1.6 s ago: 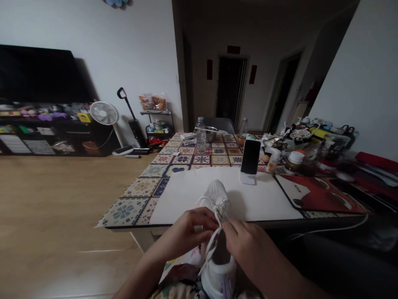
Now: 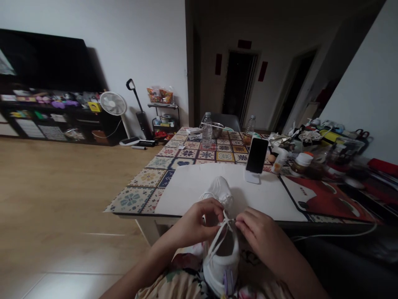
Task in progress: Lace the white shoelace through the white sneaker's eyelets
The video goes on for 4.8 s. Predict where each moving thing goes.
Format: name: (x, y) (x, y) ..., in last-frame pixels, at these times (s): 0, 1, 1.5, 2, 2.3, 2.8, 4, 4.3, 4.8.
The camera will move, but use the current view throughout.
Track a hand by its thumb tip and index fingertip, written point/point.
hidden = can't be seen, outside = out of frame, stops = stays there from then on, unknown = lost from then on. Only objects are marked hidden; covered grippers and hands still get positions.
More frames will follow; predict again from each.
white shoelace: (226, 222) (232, 221) (229, 218) (223, 221) (226, 220) (227, 225) (227, 225) (227, 213) (224, 219)
left hand: (227, 229)/(223, 227) (226, 229)/(223, 226) (229, 221)/(225, 225) (221, 222)/(219, 233) (185, 197)/(178, 210) (219, 223)/(218, 224) (227, 228)/(225, 227) (193, 188)/(189, 190) (207, 222)/(205, 226)
right hand: (238, 224)/(236, 233) (272, 203)/(260, 213) (229, 226)/(226, 225) (232, 227)/(233, 233) (277, 203)/(275, 218) (242, 219)/(240, 223) (231, 232)/(224, 230) (268, 199)/(266, 204) (236, 218)/(241, 228)

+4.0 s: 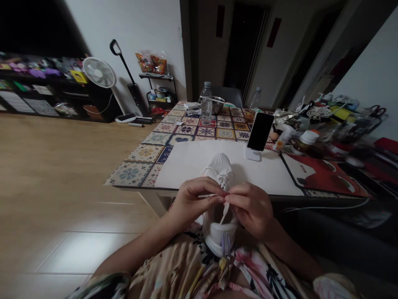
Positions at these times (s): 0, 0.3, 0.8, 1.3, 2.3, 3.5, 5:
white shoelace: (225, 199) (225, 188) (223, 193) (223, 194) (224, 194) (222, 189) (226, 201)
left hand: (226, 202)/(223, 201) (189, 163)/(186, 165) (206, 195)/(203, 199) (204, 195)/(197, 200) (225, 199)/(220, 199) (223, 193)/(223, 190) (223, 205)/(221, 197)
right hand: (229, 205)/(222, 204) (270, 175)/(267, 180) (234, 193)/(238, 201) (248, 207)/(246, 206) (233, 192)/(230, 193) (226, 191)/(224, 191) (248, 247)/(250, 253)

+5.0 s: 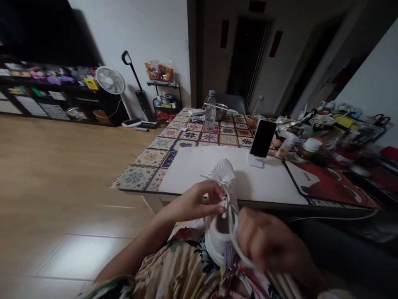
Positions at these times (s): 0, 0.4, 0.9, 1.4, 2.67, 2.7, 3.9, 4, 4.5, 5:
white shoelace: (229, 207) (227, 205) (225, 196) (229, 207) (227, 205) (227, 205) (225, 200) (225, 200) (225, 196) (226, 193)
left hand: (226, 211)/(224, 203) (229, 212)/(226, 213) (180, 199)/(177, 205) (228, 219)/(227, 212) (230, 206)/(229, 206) (230, 206)/(229, 206) (204, 204)/(199, 206) (203, 203)/(200, 206) (225, 202)/(222, 202) (229, 200)/(223, 198)
right hand: (251, 255)/(253, 262) (230, 210)/(226, 206) (271, 214)/(266, 220) (239, 213)/(232, 211) (232, 212)/(225, 210) (232, 213)/(225, 211) (245, 210)/(245, 214) (251, 212)/(249, 215) (228, 196)/(225, 198) (227, 199)/(228, 201)

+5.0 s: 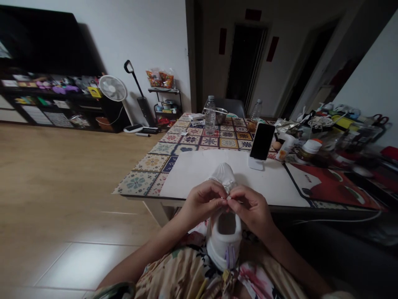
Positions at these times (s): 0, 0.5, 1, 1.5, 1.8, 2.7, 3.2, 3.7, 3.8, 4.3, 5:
white shoelace: (227, 197) (228, 198) (228, 200) (224, 201) (226, 202) (228, 203) (226, 213) (225, 206) (225, 206) (225, 206) (235, 210)
left hand: (230, 203)/(224, 202) (228, 201)/(223, 201) (230, 200)/(225, 201) (224, 190)/(218, 189) (221, 191)/(217, 183) (231, 220)/(227, 217) (212, 216)/(209, 223) (163, 232)/(167, 233) (165, 234)/(168, 236) (210, 237)/(214, 234) (234, 227)/(233, 228)
right hand: (228, 203)/(229, 205) (232, 206)/(226, 200) (226, 205)/(228, 203) (227, 221)/(227, 228) (230, 218)/(230, 218) (233, 211)/(227, 211) (243, 226)/(242, 229) (288, 181)/(284, 194) (283, 176)/(279, 190) (287, 193)/(284, 196) (239, 214)/(238, 215)

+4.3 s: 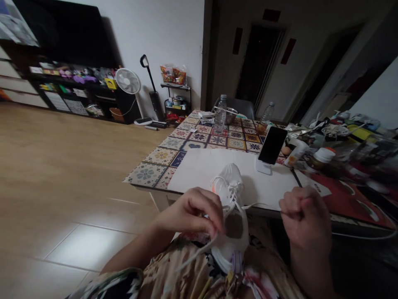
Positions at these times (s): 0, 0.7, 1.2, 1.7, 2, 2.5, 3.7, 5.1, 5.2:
white shoelace: (235, 206) (243, 212) (238, 211) (241, 201) (235, 202) stops
left hand: (220, 236)/(223, 233) (242, 228)/(241, 229) (242, 217)/(236, 218) (226, 185)/(221, 192) (203, 169)/(198, 173) (219, 206)/(211, 210) (237, 207)/(230, 203) (235, 195)/(226, 199) (235, 192)/(226, 196)
right hand: (300, 200)/(296, 203) (248, 216)/(246, 217) (240, 216)/(235, 221) (268, 212)/(263, 214) (293, 192)/(288, 199) (243, 207)/(246, 213) (235, 207)/(234, 205) (238, 217)/(235, 220) (237, 222)/(236, 227)

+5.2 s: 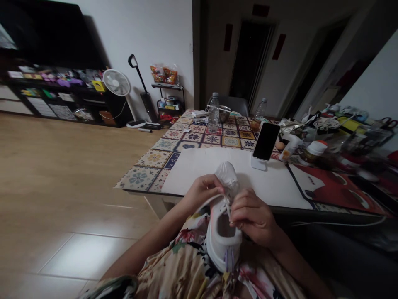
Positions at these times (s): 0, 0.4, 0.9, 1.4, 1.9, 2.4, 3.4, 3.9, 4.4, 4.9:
white shoelace: (227, 201) (229, 201) (233, 211) (228, 204) (227, 198) (229, 204) (232, 213) (232, 210) (230, 199) (229, 205)
left hand: (229, 191)/(221, 195) (223, 190)/(220, 191) (228, 216)/(227, 210) (230, 212)/(224, 212) (216, 197)/(210, 190) (200, 205)/(196, 211) (231, 224)/(239, 225) (232, 212)/(230, 216) (192, 177)/(188, 181) (212, 207)/(209, 211)
right hand: (232, 221)/(231, 226) (233, 210)/(233, 209) (271, 269)/(263, 269) (235, 214)/(232, 217) (251, 213)/(249, 221) (286, 192)/(281, 199) (241, 222)/(234, 223) (241, 222)/(236, 223) (283, 190)/(278, 198) (239, 208)/(241, 212)

